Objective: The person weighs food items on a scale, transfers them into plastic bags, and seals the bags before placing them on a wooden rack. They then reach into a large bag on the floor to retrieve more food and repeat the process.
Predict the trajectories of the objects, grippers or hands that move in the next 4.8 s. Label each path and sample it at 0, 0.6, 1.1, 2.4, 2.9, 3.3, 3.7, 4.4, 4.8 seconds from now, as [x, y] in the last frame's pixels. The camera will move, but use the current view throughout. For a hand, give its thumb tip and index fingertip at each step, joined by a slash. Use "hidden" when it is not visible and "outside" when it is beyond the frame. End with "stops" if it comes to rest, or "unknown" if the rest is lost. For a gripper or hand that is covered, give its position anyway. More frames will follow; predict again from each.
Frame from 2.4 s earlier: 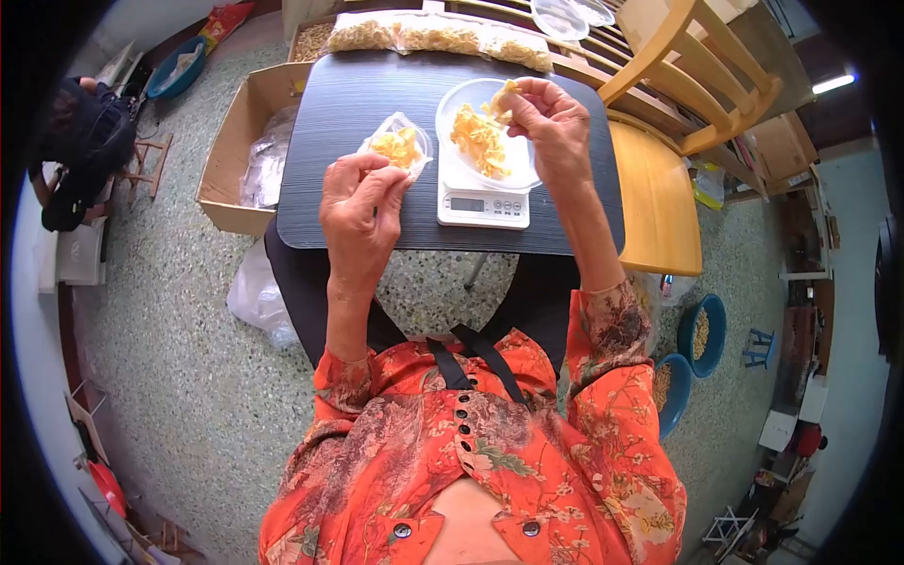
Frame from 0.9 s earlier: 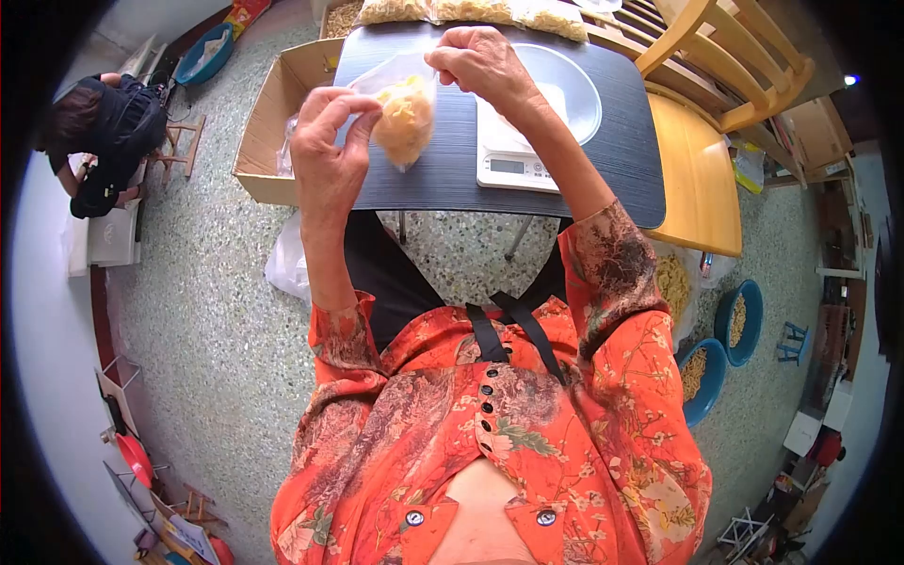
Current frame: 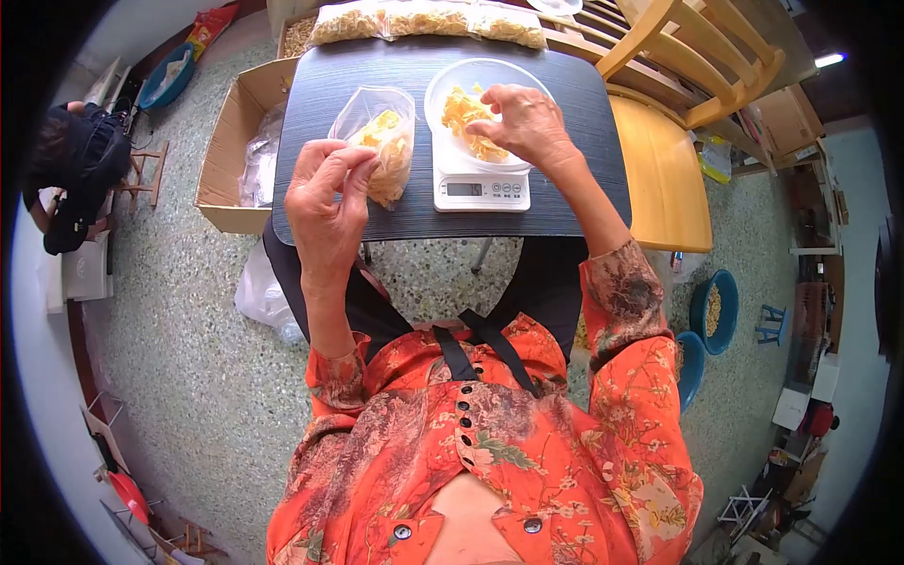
pinch of dried yellow strips: hidden [506, 91] [392, 103] hidden hidden hidden hidden hidden hidden
left hand: [371, 163]/[369, 152] [376, 164]/[375, 152] [389, 167]/[384, 155] [374, 172]/[370, 164] [376, 172]/[374, 163] unknown
right hand: [471, 130]/[484, 104] [502, 90]/[504, 88] [403, 106]/[403, 93] [485, 149]/[502, 130] [494, 127]/[497, 120] [459, 80]/[455, 84] [386, 118]/[387, 96] [464, 104]/[462, 88] [455, 136]/[465, 108]

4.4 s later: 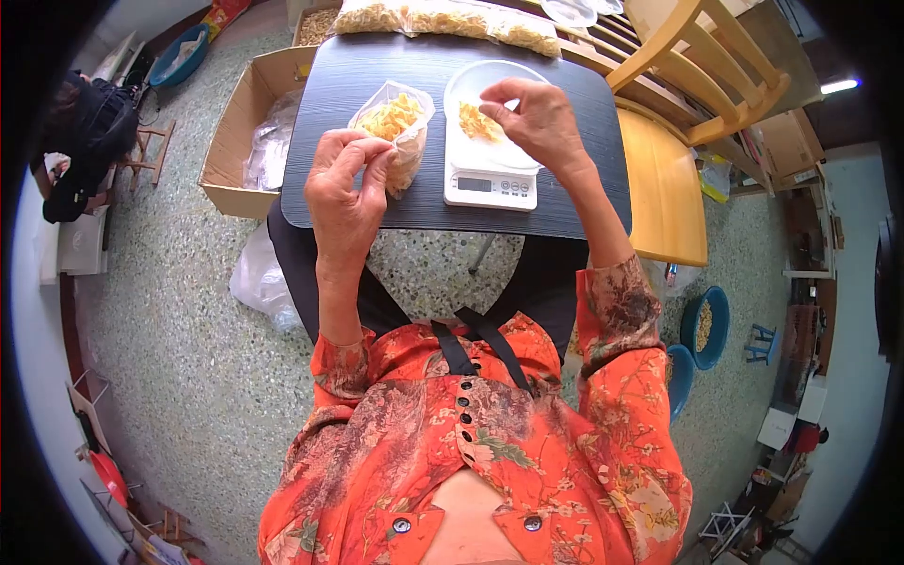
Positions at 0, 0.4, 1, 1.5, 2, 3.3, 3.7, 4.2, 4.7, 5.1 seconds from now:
pinch of dried yellow strips: hidden [475, 117] [514, 87] [400, 117] hidden hidden hidden hidden hidden hidden
right hand: [484, 101]/[483, 86] [470, 132]/[481, 107] [516, 102]/[511, 103] [432, 117]/[415, 98] [411, 141]/[389, 121] [490, 131]/[494, 112] [491, 122]/[493, 117] [514, 70]/[505, 70] [396, 141]/[390, 133] [454, 100]/[441, 81]

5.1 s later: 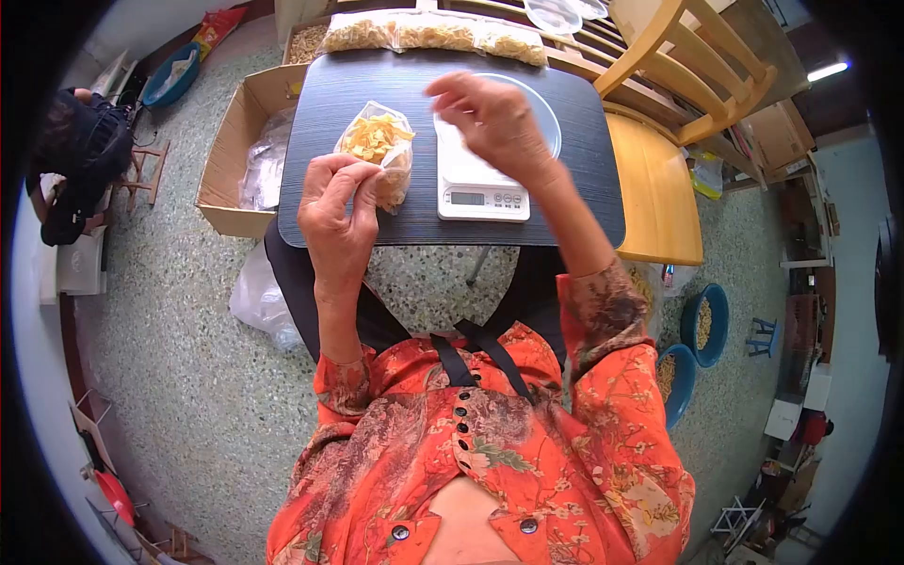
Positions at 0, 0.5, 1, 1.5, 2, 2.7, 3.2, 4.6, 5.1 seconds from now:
small clear plastic bag of dried strips: [377, 147] [386, 147] [387, 146] [388, 150] [394, 161] [399, 147] [401, 142] [413, 148] [387, 145]
left hand: [376, 178]/[373, 167] [385, 175]/[384, 166] [383, 175]/[382, 165] [381, 175]/[380, 166] [385, 175]/[384, 167] [394, 175]/[393, 166] [405, 176]/[403, 164] [393, 154]/[383, 139] [370, 150]/[357, 137]
right hand: [443, 117]/[429, 98] [508, 164]/[501, 137] [483, 136]/[481, 115] [479, 155]/[458, 131] [481, 158]/[475, 146] [481, 138]/[481, 135] [426, 111]/[428, 104] [580, 332]/[584, 330] [582, 303]/[604, 287]

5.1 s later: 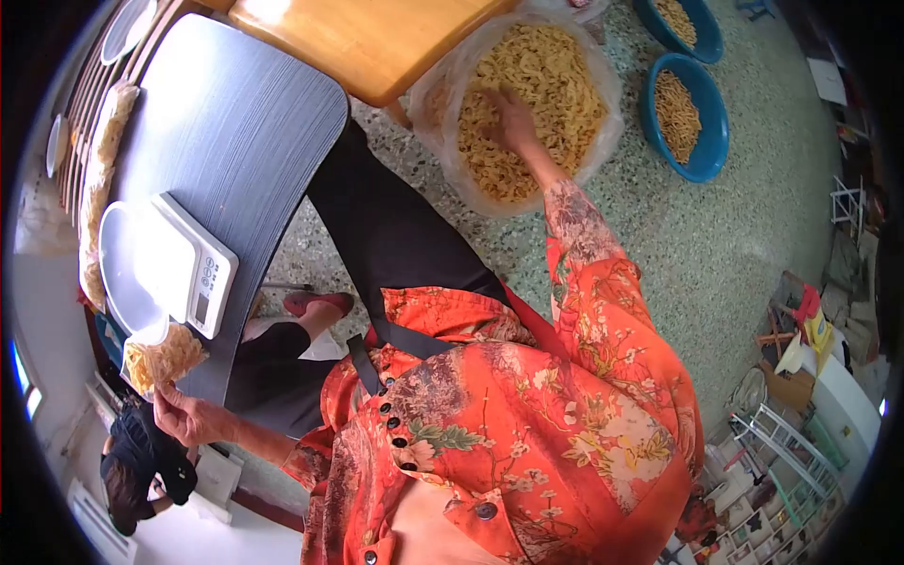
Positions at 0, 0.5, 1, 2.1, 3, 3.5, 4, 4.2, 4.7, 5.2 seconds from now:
small clear plastic bag of dried strips: [162, 357] [161, 361] [162, 360] [160, 363] [160, 364] [159, 366] [160, 361] [161, 358] [167, 349] [173, 341]
large handful of dried yellow strips: hidden hidden hidden hidden [527, 136] [552, 127] [564, 100] [575, 89] [588, 70] [537, 8]
left hand: [162, 386]/[155, 388] [163, 390]/[156, 389] [166, 391]/[159, 392] [165, 392]/[159, 391] [165, 392]/[158, 391] [164, 391]/[156, 390] [169, 386]/[160, 383] [172, 382]/[163, 379] [179, 372]/[170, 370] [188, 361]/[180, 359]
right hand: [479, 129]/[487, 89] [479, 125]/[472, 100] [499, 142]/[509, 98] [483, 161]/[476, 118] [515, 126]/[536, 103] [545, 112]/[548, 100] [568, 97]/[567, 82] [582, 88]/[579, 70] [596, 67]/[589, 45] outside

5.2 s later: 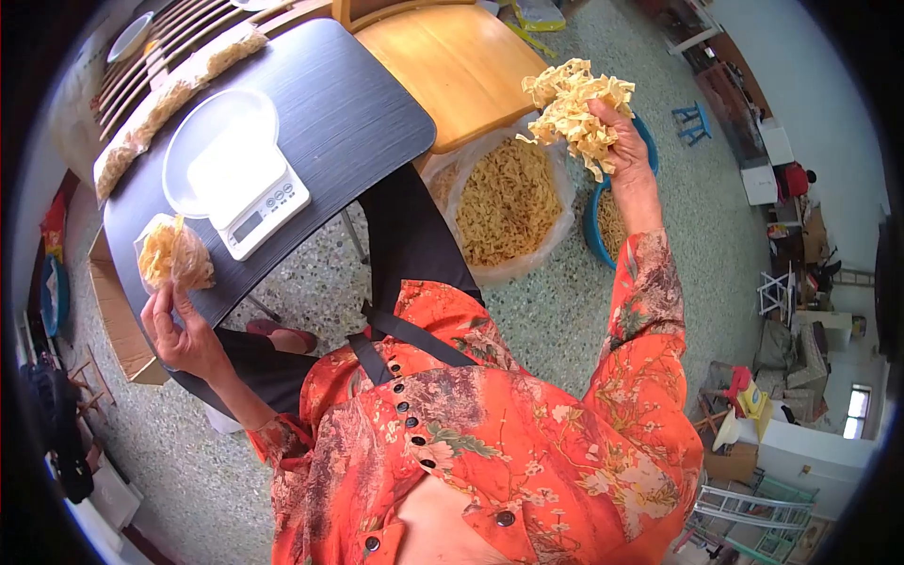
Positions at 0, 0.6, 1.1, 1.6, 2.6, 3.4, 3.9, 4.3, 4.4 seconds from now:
small clear plastic bag of dried strips: [172, 256] [172, 265] [168, 278] [169, 279] [168, 279] [165, 278] [165, 281] [164, 285] [163, 288]
large handful of dried yellow strips: [576, 112] [339, 21] [226, 105] [214, 160] [213, 164] [208, 146] stops
single dried yellow strip: hidden [289, 106] [292, 201] [292, 201] [292, 201] [298, 183] [322, 169] [122, 253] [114, 252]
left hand: [176, 287]/[168, 280] [187, 293]/[178, 292] [186, 301]/[176, 301] [189, 303]/[177, 304] [188, 305]/[176, 302] [184, 305]/[175, 305] [183, 310]/[175, 312] stops
right hand: [592, 102]/[578, 88] outside [217, 95]/[216, 86] [202, 164]/[198, 144] [201, 167]/[183, 108] [323, 174]/[331, 164] [349, 158]/[357, 153] [226, 142]/[233, 133] [211, 138]/[217, 136]

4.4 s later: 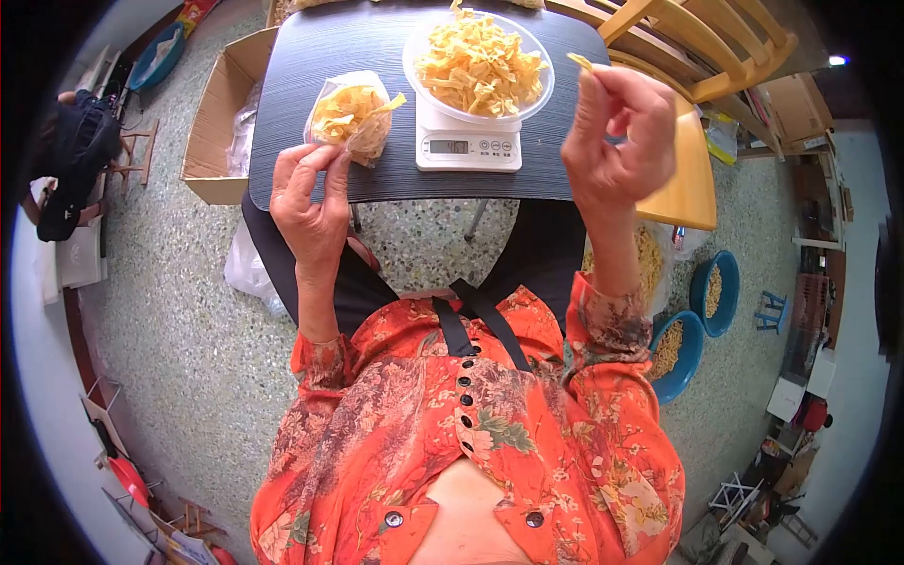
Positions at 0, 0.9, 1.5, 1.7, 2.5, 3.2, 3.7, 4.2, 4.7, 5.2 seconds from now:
small clear plastic bag of dried strips: [350, 119] [358, 104] [350, 99] [348, 98] [349, 100] [346, 98] [349, 101] [350, 103] [341, 119] [344, 120]
small handful of dried yellow strips: hidden hidden hidden hidden [615, 295] [617, 291] [632, 288] [665, 281] [650, 109] [494, 33]
left hand: [345, 156]/[337, 146] [337, 137]/[331, 127] [330, 129]/[320, 118] [326, 131]/[315, 120] [323, 132]/[315, 120] [320, 135]/[312, 124] [326, 135]/[317, 122] [323, 136]/[317, 127] [332, 156]/[327, 150] [342, 163]/[337, 152]
right hand: [577, 68]/[593, 75] [594, 303]/[594, 301] [567, 285]/[586, 272] [570, 286]/[585, 273] [617, 293]/[619, 293] [623, 289]/[625, 290] [640, 292]/[641, 293] [661, 285]/[664, 280] [655, 120]/[646, 105] [491, 35]/[499, 37]

